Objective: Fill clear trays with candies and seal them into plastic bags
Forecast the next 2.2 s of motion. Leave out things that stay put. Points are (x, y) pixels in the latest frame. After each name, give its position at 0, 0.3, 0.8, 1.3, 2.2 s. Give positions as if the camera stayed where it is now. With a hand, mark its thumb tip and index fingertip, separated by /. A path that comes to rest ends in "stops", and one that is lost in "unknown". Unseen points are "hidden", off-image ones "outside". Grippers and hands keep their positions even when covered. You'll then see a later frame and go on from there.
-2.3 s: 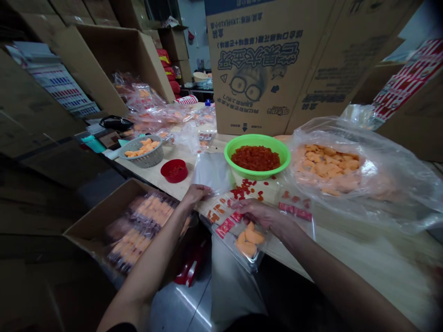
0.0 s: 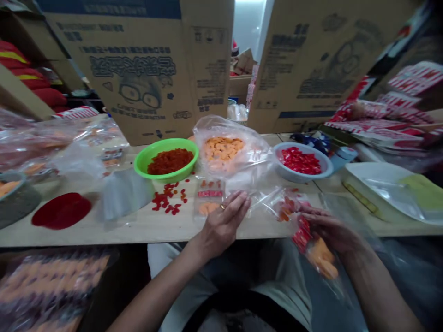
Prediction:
clear tray filled with candies: (308, 240) (328, 263) (290, 261) (277, 246) (259, 221)
clear plastic bag: (258, 200) (261, 218) (266, 219) (265, 221) (256, 205)
left hand: (231, 218)/(250, 204) (235, 228)/(255, 217) (250, 222)/(271, 211) (246, 238)/(277, 226) (261, 246)/(262, 226)
right hand: (300, 218)/(292, 212) (316, 238)/(305, 231) (290, 240)/(283, 238) (280, 226)/(277, 218) (259, 216)/(255, 212)

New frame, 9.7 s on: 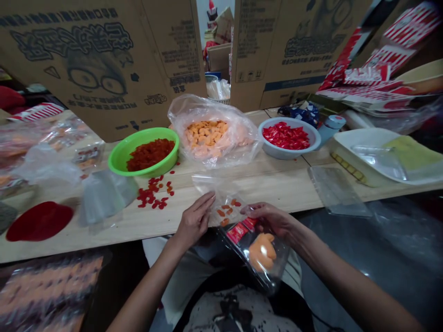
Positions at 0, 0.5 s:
clear tray filled with candies: (248, 238) (237, 223)
clear plastic bag: (216, 195) (225, 203)
left hand: (208, 212)/(218, 198) (211, 226)/(228, 209)
right hand: (246, 216)/(242, 215) (239, 204)/(237, 195)

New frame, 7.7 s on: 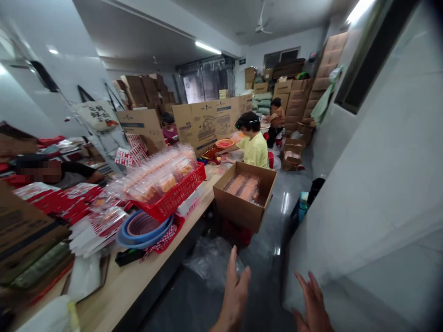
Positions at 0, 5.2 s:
left hand: (248, 271)/(234, 250) (272, 121)/(270, 123)
right hand: (295, 303)/(295, 276) (282, 134)/(281, 136)

